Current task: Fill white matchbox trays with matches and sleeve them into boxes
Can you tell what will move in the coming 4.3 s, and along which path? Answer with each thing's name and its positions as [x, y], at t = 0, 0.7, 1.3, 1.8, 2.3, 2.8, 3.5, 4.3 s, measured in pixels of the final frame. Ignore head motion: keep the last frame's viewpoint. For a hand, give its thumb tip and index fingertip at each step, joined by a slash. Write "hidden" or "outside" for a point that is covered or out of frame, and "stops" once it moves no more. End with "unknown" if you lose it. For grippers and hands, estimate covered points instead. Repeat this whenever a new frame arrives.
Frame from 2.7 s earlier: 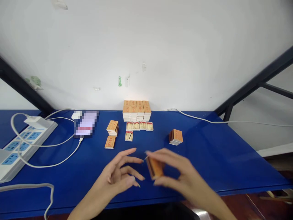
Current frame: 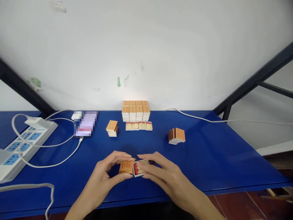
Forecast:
orange matchbox sleeve: [126, 167] [131, 175] [137, 197] [159, 164] [181, 131] [179, 131] [164, 133] [165, 136]
white tray of matches: [141, 168] [142, 175] hidden hidden hidden hidden hidden hidden
orange matchbox sleeve: [112, 125] [112, 125] [112, 125] [112, 125] [112, 126] [114, 126] [133, 159] [133, 159]
left hand: [132, 172]/[131, 159] [138, 182]/[139, 160] [138, 212]/[135, 148] [129, 163]/[127, 141] [114, 128]/[107, 123] [116, 129]/[110, 125] [131, 166]/[131, 154] [131, 164]/[130, 151]
right hand: [147, 175]/[136, 167] [147, 183]/[134, 169] outside/[124, 193] [159, 181]/[153, 152] [177, 137]/[175, 125] [177, 136]/[174, 124] [163, 138]/[158, 127] [164, 140]/[158, 133]

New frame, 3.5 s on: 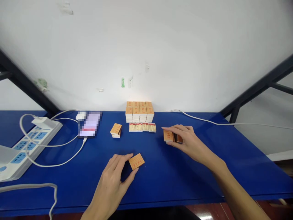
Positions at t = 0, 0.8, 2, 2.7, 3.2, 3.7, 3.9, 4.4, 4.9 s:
orange matchbox sleeve: [136, 161] [136, 161] [133, 160] [135, 160] [134, 165] [135, 169] [134, 170] [133, 173] [137, 191]
white tray of matches: [152, 128] [152, 128] [153, 136] [150, 149] [151, 167] [149, 170] [148, 170] [147, 173] [148, 196]
left hand: [135, 168]/[135, 155] [135, 167]/[134, 153] [131, 165]/[133, 153] [135, 163]/[137, 150] [136, 168]/[135, 152] [137, 174]/[137, 153] [137, 176]/[137, 153] [136, 179]/[136, 156] [139, 198]/[138, 155]
right hand: [167, 140]/[162, 129] [168, 143]/[162, 135] [160, 151]/[151, 144] [151, 152]/[152, 146] [157, 171]/[145, 160] [158, 174]/[143, 160] [161, 173]/[143, 161] [156, 177]/[142, 161] [147, 209]/[135, 183]

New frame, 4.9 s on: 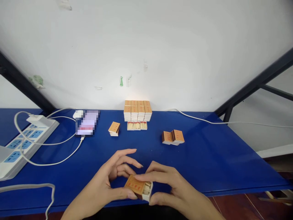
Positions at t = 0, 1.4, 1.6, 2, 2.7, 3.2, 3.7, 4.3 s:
orange matchbox sleeve: [136, 186] [166, 138] [170, 135] stops
orange matchbox sleeve: [114, 127] [114, 127] [114, 127] [114, 127] [116, 128] [127, 144] [130, 147] [135, 162]
white tray of matches: [144, 125] [144, 125] [144, 125] [144, 125] [145, 127] [146, 148] [147, 149] [151, 163]
left hand: [138, 193]/[137, 152] [131, 168]/[133, 145] [129, 163]/[130, 143] [124, 149]/[123, 137] [119, 142]/[118, 129] [128, 152]/[128, 145] [133, 150]/[136, 144] [138, 166]/[138, 148]
right hand: [145, 203]/[134, 179] [162, 146]/[160, 130] [164, 140]/[164, 129] [164, 140]/[165, 130] [147, 145]/[143, 133] [154, 167]/[144, 154] [148, 150]/[146, 147] [154, 168]/[142, 157]

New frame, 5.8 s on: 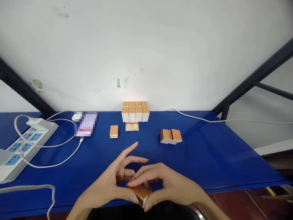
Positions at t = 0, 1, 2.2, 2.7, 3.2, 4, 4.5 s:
orange matchbox sleeve: [140, 193] [177, 133] stops
orange matchbox sleeve: [114, 130] [114, 130] [129, 150] [130, 157] [131, 161] [132, 166] [132, 169]
white tray of matches: [136, 126] [136, 126] [146, 145] [145, 147] [145, 162] [145, 166] [144, 169]
left hand: [139, 200]/[136, 144] [116, 130]/[107, 125] [130, 153]/[132, 146] [132, 159]/[135, 150] [134, 165]/[130, 161] [136, 172]/[134, 165] [136, 176]/[135, 165]
right hand: [143, 219]/[127, 187] [176, 137]/[174, 125] [153, 169]/[144, 155] [145, 152]/[142, 144] [153, 166]/[140, 161] [153, 171]/[137, 165] [152, 176]/[136, 165]

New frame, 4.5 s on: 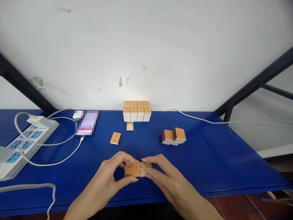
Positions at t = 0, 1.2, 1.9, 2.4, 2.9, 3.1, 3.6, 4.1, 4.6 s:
orange matchbox sleeve: [133, 170] [169, 132] stops
orange matchbox sleeve: [115, 138] [115, 138] [118, 142] [120, 154] [123, 156] [121, 155] [126, 159] [128, 167] [131, 170]
white tray of matches: [130, 126] [130, 126] [130, 126] [132, 134] [140, 145] [139, 145] [139, 159] [140, 167] [141, 172]
left hand: [137, 177]/[137, 166] [120, 143]/[117, 135] [117, 147]/[122, 141] [122, 156]/[125, 151] [126, 159]/[128, 150] [126, 156]/[127, 149] [131, 162]/[126, 158] [134, 170]/[132, 163] [136, 174]/[137, 162]
right hand: [153, 178]/[137, 166] [165, 142]/[163, 126] [139, 141]/[137, 131] [134, 149]/[127, 137] [140, 149]/[143, 137] [137, 147]/[138, 138] [143, 165]/[134, 157] [147, 171]/[133, 164] [155, 179]/[137, 166]

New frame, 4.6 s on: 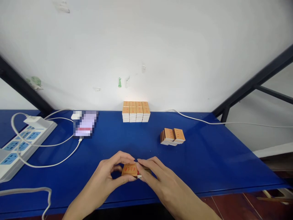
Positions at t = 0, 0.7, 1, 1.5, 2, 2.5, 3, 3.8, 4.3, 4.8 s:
orange matchbox sleeve: [179, 135] [179, 135] [179, 135] [179, 135] [179, 135] [179, 135] [179, 134] [169, 122] [169, 120] [152, 108]
orange matchbox sleeve: [130, 170] [132, 172] [132, 183] [138, 200] [172, 130] [171, 132] [169, 132] [161, 121] [162, 124] [153, 133]
white tray of matches: [140, 172] [142, 178] [144, 193] hidden hidden hidden hidden hidden hidden hidden
stack of orange matchboxes: [178, 141] [178, 141] [178, 141] [178, 141] [178, 141] [178, 141] [178, 139] [168, 128] [169, 124] [152, 112]
stack of orange matchboxes: [167, 139] [167, 139] [167, 139] [167, 139] [167, 139] [167, 139] [168, 136] [161, 126] [161, 127] [153, 137]
left hand: [135, 175]/[136, 163] [139, 177]/[140, 160] [137, 191]/[136, 151] [139, 215]/[139, 147] [141, 169]/[141, 148] [144, 164]/[141, 148] [172, 141]/[164, 133] [162, 130]/[157, 124] [164, 128]/[161, 123] [155, 138]/[152, 132]
right hand: [154, 180]/[136, 167] [155, 183]/[137, 168] [144, 206]/[131, 172] outside/[119, 193] [167, 137]/[165, 125] [171, 135]/[170, 121] [182, 140]/[178, 130] [168, 134]/[170, 116] [165, 129]/[164, 116] [150, 112]/[151, 108]

